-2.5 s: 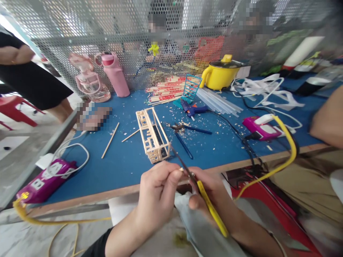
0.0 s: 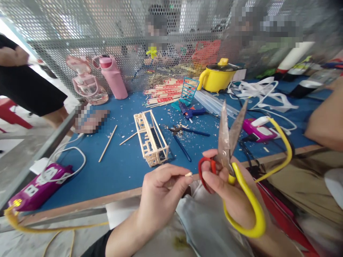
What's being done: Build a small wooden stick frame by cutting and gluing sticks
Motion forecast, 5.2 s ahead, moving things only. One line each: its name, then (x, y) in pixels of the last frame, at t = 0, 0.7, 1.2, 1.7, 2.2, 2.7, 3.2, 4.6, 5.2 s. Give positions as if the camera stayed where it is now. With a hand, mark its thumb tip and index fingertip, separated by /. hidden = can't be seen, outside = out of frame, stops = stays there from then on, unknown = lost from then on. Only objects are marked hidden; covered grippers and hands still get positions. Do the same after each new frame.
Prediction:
scissors with red and yellow handles: (229, 173) (223, 139) (205, 137) (184, 133) stops
wooden stick frame: (151, 138) (151, 138) (151, 138) (151, 138) (161, 143) (161, 144) (160, 143) stops
tiny cut piece of wooden stick: (189, 174) (156, 168) (142, 133) (142, 124) (141, 124) (141, 124) (142, 124) (137, 121) (140, 123)
left hand: (190, 178)/(191, 176) (160, 171)/(161, 171) (143, 135)/(145, 145) (140, 122)/(141, 131) (137, 123)/(136, 121) (140, 122)/(135, 119) (139, 121)/(132, 119) (139, 120)/(130, 118) (138, 119)/(129, 119)
right hand: (205, 169)/(209, 155) (213, 143)/(213, 137) (147, 132)/(143, 134) (144, 120)/(146, 124) (145, 122)/(146, 125) (143, 122)/(146, 127) (144, 120)/(144, 123) (141, 119)/(137, 125) (142, 121)/(140, 124)

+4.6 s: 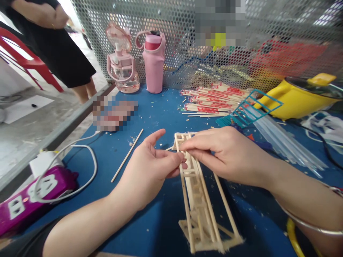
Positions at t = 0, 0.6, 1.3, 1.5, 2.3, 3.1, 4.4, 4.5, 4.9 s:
wooden stick frame: (200, 191) (200, 191) (199, 191) (200, 192) (199, 188) (196, 183) (193, 183) (189, 190) (178, 184)
tiny cut piece of wooden stick: (182, 151) (185, 155) (186, 158) (186, 157) (186, 156) (250, 173) hidden hidden hidden
left hand: (188, 153)/(164, 131) (186, 150)/(163, 132) (183, 154)/(169, 134) (184, 154)/(169, 133) (187, 154)/(167, 131) (191, 153)/(167, 131) (187, 155)/(169, 130) (190, 159)/(174, 128) (213, 183)/(223, 123)
right hand: (191, 150)/(180, 156) (191, 155)/(186, 157) (187, 154)/(192, 162) (189, 153)/(194, 162) (189, 153)/(190, 160) (258, 175)/(252, 174) (217, 138)/(204, 124) (220, 143)/(207, 122) (242, 198)/(231, 157)

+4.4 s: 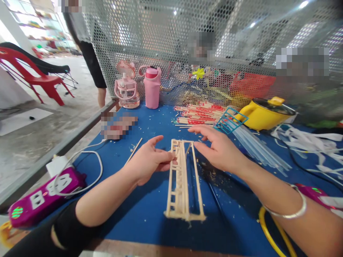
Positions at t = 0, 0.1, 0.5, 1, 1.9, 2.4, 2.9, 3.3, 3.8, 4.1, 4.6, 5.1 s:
wooden stick frame: (183, 180) (180, 185) (172, 180) (173, 163) (179, 184) (173, 178) (176, 189) (174, 192) (174, 193) (174, 191) (176, 194) (175, 191)
tiny cut piece of wooden stick: hidden hidden hidden hidden hidden (200, 178) (201, 166) (189, 164) (188, 166) (189, 165) (189, 166) (187, 163)
left hand: (176, 154)/(164, 138) (179, 157)/(168, 136) (191, 168)/(201, 132) (189, 156)/(199, 128) (202, 175)/(211, 146) (193, 166)/(195, 145) (190, 166)/(192, 148) (189, 166)/(191, 147) (189, 160)/(189, 146) (187, 161)/(187, 149) (185, 162)/(184, 150) (184, 161)/(179, 149)
right hand: (197, 142)/(188, 132) (200, 145)/(191, 131) (213, 182)/(206, 154) (210, 184)/(207, 157) (228, 172)/(218, 154) (209, 184)/(202, 181) (211, 170)/(199, 169) (197, 165)/(190, 168) (191, 165)/(192, 170) (192, 165)/(192, 169) stops

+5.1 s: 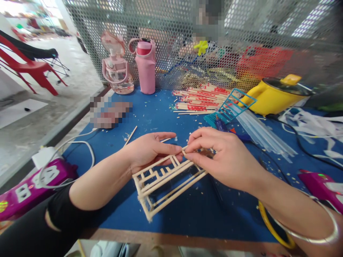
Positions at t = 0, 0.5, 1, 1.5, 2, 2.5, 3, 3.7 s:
wooden stick frame: (170, 181) (170, 180) (172, 178) (177, 180) (177, 164) (173, 161) (171, 165) (172, 176)
left hand: (180, 149)/(176, 136) (185, 153)/(180, 136) (187, 155)/(180, 136) (194, 160)/(185, 126) (195, 162)/(207, 118) (189, 160)/(202, 121) (187, 162)/(199, 124) (189, 164)/(194, 139)
right hand: (189, 152)/(187, 157) (189, 151)/(185, 155) (216, 161)/(212, 149) (222, 186)/(224, 166) (211, 180)/(209, 173) (203, 177)/(202, 172) (203, 183)/(202, 176) (217, 190)/(218, 173)

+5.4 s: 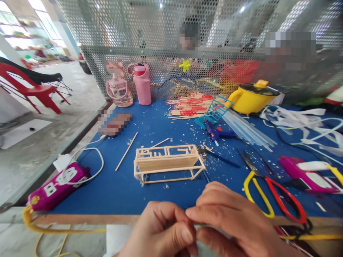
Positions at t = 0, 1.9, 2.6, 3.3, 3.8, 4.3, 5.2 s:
wooden stick frame: (168, 163) (168, 163) (179, 183) (181, 185) (180, 184) (179, 184) (171, 189)
left hand: (194, 221)/(189, 238) (158, 190)/(157, 177) (180, 209)/(183, 182) (184, 220)/(183, 182) (184, 220)/(183, 183) (173, 193)/(184, 184) (161, 200)/(167, 189)
right hand: (199, 230)/(184, 226) (187, 178)/(187, 182) (185, 178)/(184, 181) (189, 176)/(184, 179) (188, 177)/(184, 180) (186, 178)/(184, 180) (198, 188)/(191, 191)

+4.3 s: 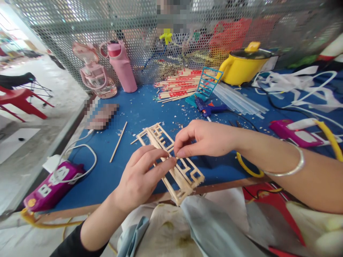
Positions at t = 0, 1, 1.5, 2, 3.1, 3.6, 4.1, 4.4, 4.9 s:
wooden stick frame: (170, 161) (162, 169) (167, 161) hidden (172, 149) (172, 149) (188, 174) (186, 174) (189, 172)
tiny cut piece of wooden stick: (176, 157) hidden hidden hidden (214, 162) (228, 166) (238, 154) (201, 153) (180, 151)
left hand: (166, 171)/(176, 161) (156, 180)/(161, 168) (154, 167)/(166, 162) (173, 210)/(170, 188) (125, 162)/(122, 151) (157, 159)/(173, 157) (156, 158)/(171, 163) (166, 156)/(169, 155) (168, 152)/(177, 154)
right hand: (178, 156)/(177, 158) (192, 163)/(187, 167) (183, 168)/(179, 174) unknown

